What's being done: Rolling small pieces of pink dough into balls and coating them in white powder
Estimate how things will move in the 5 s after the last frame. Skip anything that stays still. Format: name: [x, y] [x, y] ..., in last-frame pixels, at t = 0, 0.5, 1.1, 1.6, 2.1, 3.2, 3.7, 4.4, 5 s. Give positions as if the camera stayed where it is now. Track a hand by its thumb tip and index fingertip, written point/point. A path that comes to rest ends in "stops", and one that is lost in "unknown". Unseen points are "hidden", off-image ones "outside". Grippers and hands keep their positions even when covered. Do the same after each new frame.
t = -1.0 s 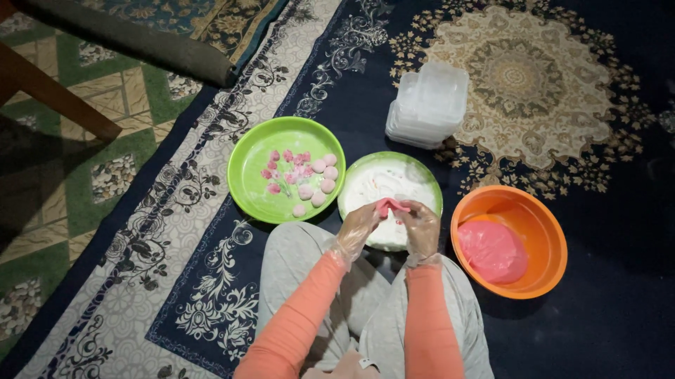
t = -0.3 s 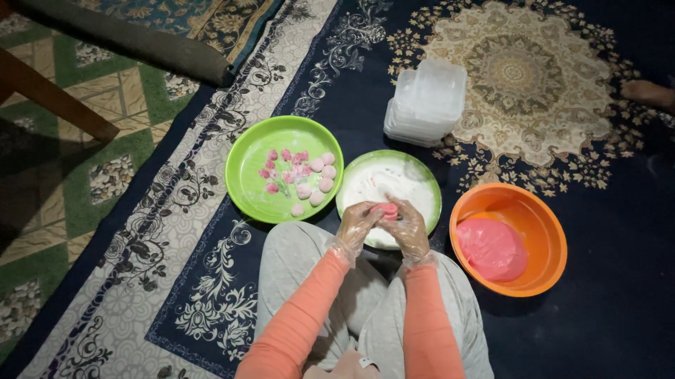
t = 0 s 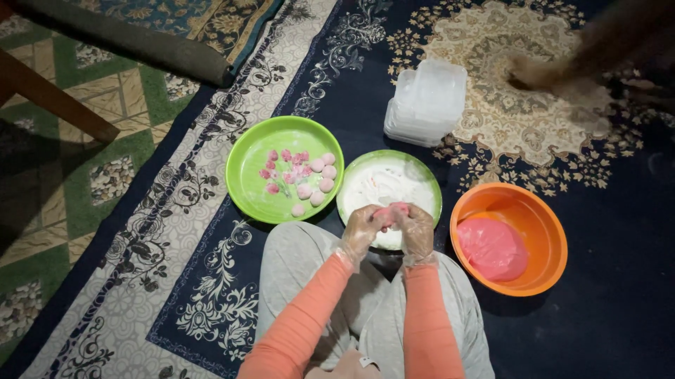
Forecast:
small piece of pink dough: [392, 211] [400, 223] [383, 206] [376, 205] [391, 218] [368, 201] [381, 220] [392, 213] [390, 214]
left hand: [387, 211]/[390, 214] [391, 232]/[395, 232] [373, 211]/[380, 218] [378, 208]/[379, 202] [390, 224]/[390, 225] [375, 202]/[377, 211] [382, 208]/[382, 222] [382, 214]/[387, 222] [381, 226]/[382, 228]
right hand: [395, 208]/[393, 205] [420, 199]/[414, 208] [377, 211]/[384, 204] [405, 203]/[401, 192] [401, 203]/[398, 209] [370, 223]/[373, 200] [369, 233]/[373, 202] [397, 207]/[398, 203] [407, 205]/[413, 194]

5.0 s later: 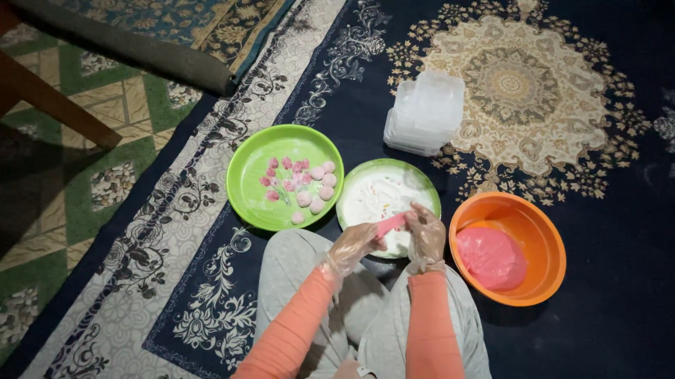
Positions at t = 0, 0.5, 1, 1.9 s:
left hand: [381, 235]/[383, 237] [393, 221]/[392, 229] [393, 217]/[392, 216] [388, 237]/[397, 238]
right hand: [406, 214]/[413, 204] [386, 219]/[396, 203] [383, 223]/[401, 193] [407, 213]/[406, 213]

